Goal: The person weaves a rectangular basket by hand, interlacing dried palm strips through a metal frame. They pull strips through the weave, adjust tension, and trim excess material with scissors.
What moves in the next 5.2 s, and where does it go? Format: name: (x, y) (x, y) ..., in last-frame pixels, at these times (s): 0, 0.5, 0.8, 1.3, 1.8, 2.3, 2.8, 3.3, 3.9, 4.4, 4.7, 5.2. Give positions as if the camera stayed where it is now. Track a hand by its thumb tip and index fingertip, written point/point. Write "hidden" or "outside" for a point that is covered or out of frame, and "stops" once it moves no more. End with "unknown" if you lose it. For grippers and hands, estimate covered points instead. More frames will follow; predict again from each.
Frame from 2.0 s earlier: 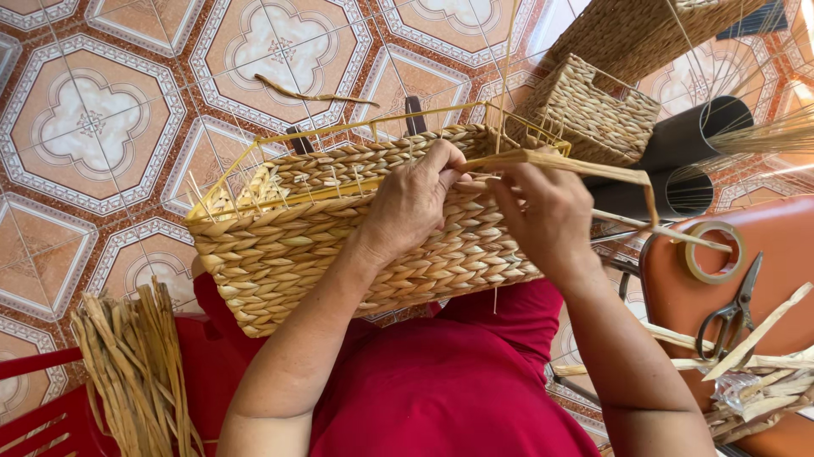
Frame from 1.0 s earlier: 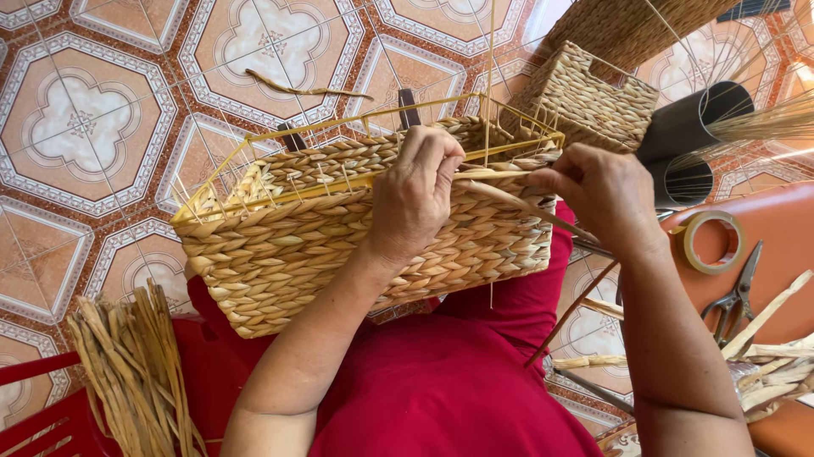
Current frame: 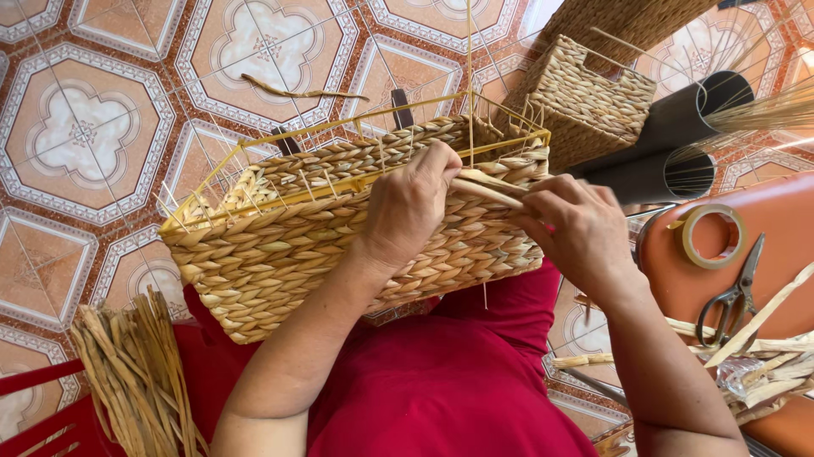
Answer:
woven basket with yellow metal frame: (354, 228) (351, 228) (351, 229) (351, 228) (353, 229) (357, 230) (366, 224) (369, 219) (374, 217) (371, 218) (364, 228) (374, 226)
left hand: (459, 163)/(452, 165) (468, 158)/(457, 161) (459, 163)/(452, 162) (457, 160)/(455, 158) (473, 167)/(472, 165) (479, 166)/(481, 151) (493, 165)/(488, 161) (495, 150)/(492, 150) (518, 156)/(523, 145) (492, 167)/(500, 142) (525, 154)/(520, 151) (522, 144)/(521, 147)
right hand: (522, 213)/(538, 201) (511, 178)/(513, 161) (487, 147)/(485, 125) (499, 153)/(503, 149) (526, 185)/(538, 167) (552, 173)/(568, 169) (550, 181)/(557, 175) (508, 158)/(515, 150) (563, 167)/(575, 147) (548, 204)/(541, 188) (565, 165)/(560, 136) (559, 154)/(568, 132)

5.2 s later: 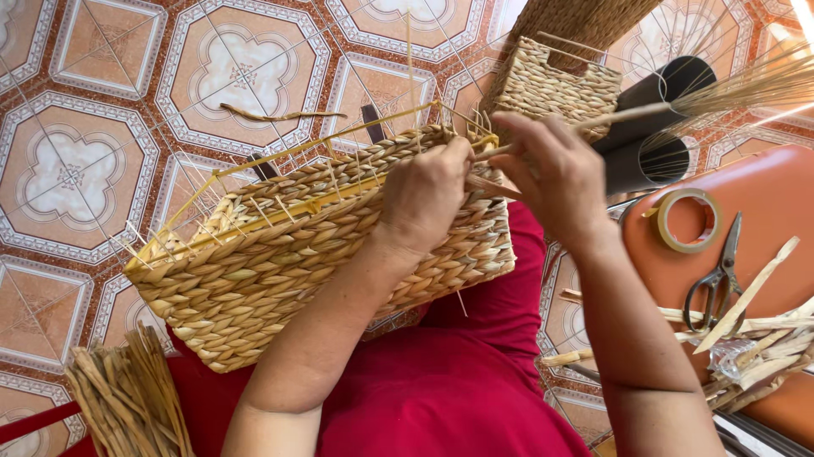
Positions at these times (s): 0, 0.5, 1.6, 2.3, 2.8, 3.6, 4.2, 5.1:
woven basket with yellow metal frame: (326, 248) (332, 246) (332, 246) (330, 248) (328, 250) (325, 255) (326, 259) (318, 262)
left hand: (463, 153)/(462, 157) (459, 157)/(458, 145) (477, 193)/(487, 171) (480, 190)/(484, 173) (481, 194)/(482, 176) (484, 192)/(474, 178) (474, 160)/(481, 110) (471, 124)/(470, 90)
right hand: (494, 161)/(498, 140) (509, 161)/(524, 150) (629, 193)/(602, 168) (564, 204)/(555, 184) (501, 152)/(489, 148) (537, 127)/(546, 135) (558, 158)/(551, 160) (489, 170)/(487, 153)

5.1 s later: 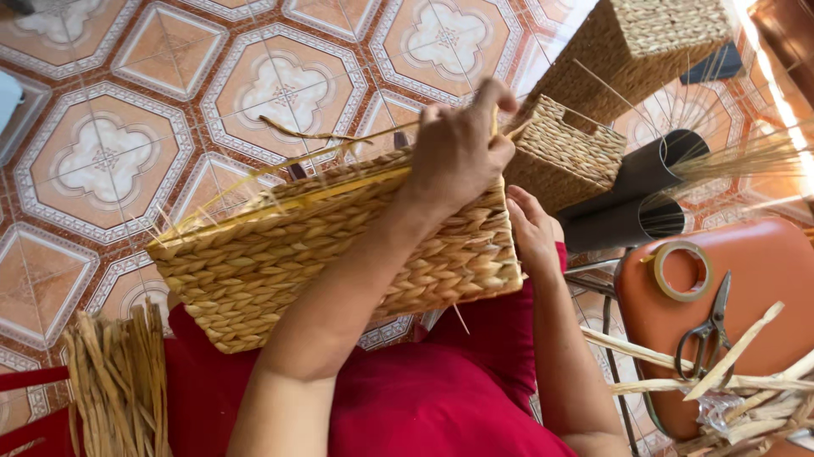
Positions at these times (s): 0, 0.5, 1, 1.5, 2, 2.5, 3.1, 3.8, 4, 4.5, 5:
woven basket with yellow metal frame: (343, 244) (403, 275) (331, 394) (328, 399) (310, 395) (317, 382) (308, 389) (317, 383) (330, 366) (312, 395) (316, 377)
dried palm weaving strip: hidden hidden (337, 379) (358, 388) (342, 313) (341, 379) (380, 305) (350, 391) (358, 378) (354, 348) (352, 309)
left hand: (505, 133)/(509, 102) (250, 294)/(232, 270) (256, 429)/(236, 427) (256, 428)/(236, 433) (243, 404)/(234, 405) (228, 420)/(229, 411) (245, 418)/(228, 421) (268, 429)/(262, 423) (260, 411)/(256, 408) (280, 425)/(257, 424) (277, 395)/(268, 397)
right hand: (509, 186)/(508, 174) (541, 263)/(535, 215) (500, 363)/(502, 321) outside outside (323, 407)/(336, 381) (293, 412)/(274, 388) (359, 391)/(363, 373) (370, 372)/(389, 364) (352, 439)/(320, 450) (300, 411)/(286, 421)

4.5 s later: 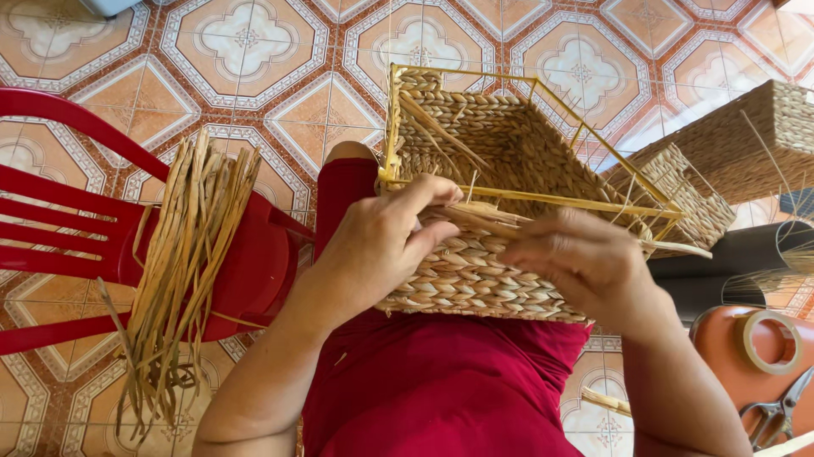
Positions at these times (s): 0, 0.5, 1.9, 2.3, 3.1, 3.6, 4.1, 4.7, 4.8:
woven basket with yellow metal frame: (509, 201) (507, 195) (491, 200) (483, 198) (478, 203) (498, 202) (512, 200) (506, 190) (504, 192)
long dried palm strip: hidden hidden hidden hidden (124, 203) (470, 284) (663, 348) (668, 266) (665, 267)
dried palm weaving strip: (490, 226) (500, 194) (528, 247) (502, 226) (486, 228) (493, 245) (522, 264) (493, 249) (489, 249)
left hand: (457, 221)/(452, 202) (454, 202)/(448, 200) (205, 235)/(185, 239) (186, 224)/(176, 226) (122, 213)/(145, 210) (402, 295)/(409, 280) (462, 210)/(461, 188) (448, 227)/(443, 222) (446, 229)/(441, 224)
right hand: (517, 261)/(501, 246) (473, 221)/(473, 215) (570, 250)/(581, 248) (521, 251)/(526, 244) (485, 258)/(484, 245) (611, 270)/(592, 249) (647, 322)/(653, 302) (485, 217)/(486, 189) (479, 219)/(479, 191)

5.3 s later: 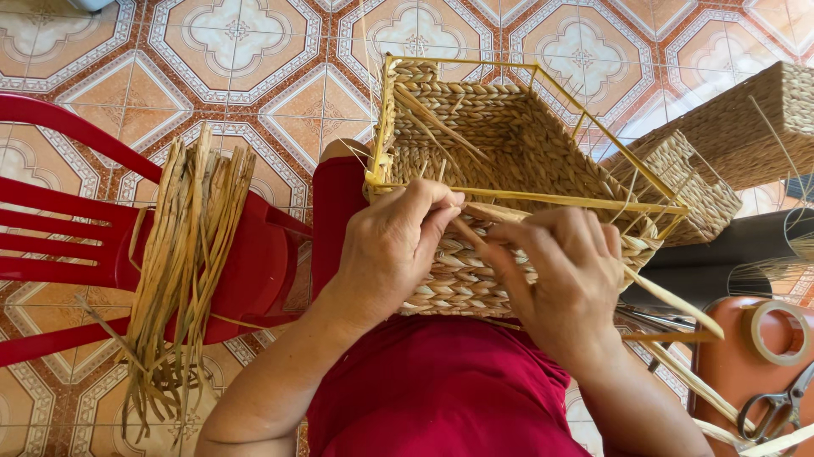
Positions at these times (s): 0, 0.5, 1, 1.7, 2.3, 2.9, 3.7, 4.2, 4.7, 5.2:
woven basket with yellow metal frame: (509, 197) (503, 198) (506, 192) (498, 188) (493, 186) (497, 192) (510, 189) (511, 193) (504, 196) (495, 192)
long dried palm strip: (674, 302) (654, 287) (697, 313) (614, 269) (607, 263) (616, 260) (635, 270) (502, 211) (499, 211) (525, 219)
dried palm weaving strip: (473, 237) (560, 211) (531, 289) (529, 247) (479, 179) (496, 195) (556, 201) (338, 165) (336, 198) (412, 306)
left hand: (456, 208)/(444, 199) (472, 229)/(475, 205) (453, 230)/(468, 219) (454, 226)/(468, 216) (459, 231)/(461, 219) (450, 208)/(440, 183) (495, 183)/(493, 173) (371, 168)/(405, 160) (380, 196)/(415, 193) (454, 308)/(472, 290)
right hand: (473, 248)/(491, 225) (656, 207)/(655, 192) (561, 250)/(555, 249) (491, 194)/(461, 187) (475, 121)/(469, 116) (518, 194)/(508, 189) (583, 191)/(575, 181) (512, 232)/(523, 218) (509, 222)/(517, 209) (487, 195)/(489, 172)

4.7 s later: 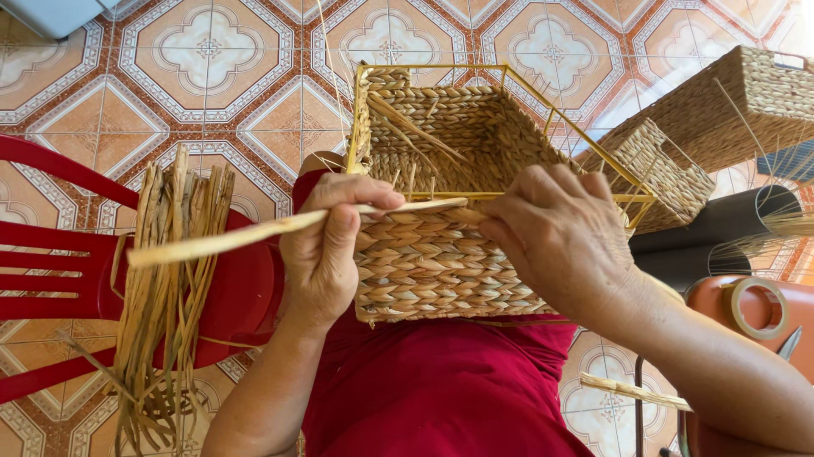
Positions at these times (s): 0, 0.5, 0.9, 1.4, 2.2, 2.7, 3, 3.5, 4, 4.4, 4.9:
long dried palm strip: (471, 217) (496, 223) (517, 228) (544, 234) (544, 234) (544, 234) (544, 234) (544, 234) (544, 234) (590, 280) (544, 258)
dried palm weaving strip: (293, 223) (391, 329) (490, 339) stops
left hand: (348, 212)/(385, 206) (433, 318)/(449, 298) (445, 284)/(470, 263) (416, 229)/(430, 205) (424, 230)/(432, 215) (417, 236)/(426, 219) (415, 238)/(425, 222) (427, 232)/(418, 217) (433, 236)/(418, 235) (435, 230)/(425, 228) (447, 250)/(437, 238)
right hand: (483, 226)/(491, 212) (461, 201)/(461, 177) (456, 195)/(444, 177) (434, 183)/(424, 169) (433, 192)/(424, 186) (427, 195)/(420, 202) (424, 197)/(417, 206) (405, 187)/(427, 217) (475, 187)/(464, 179) (501, 217)/(492, 186) (487, 226)/(483, 194)

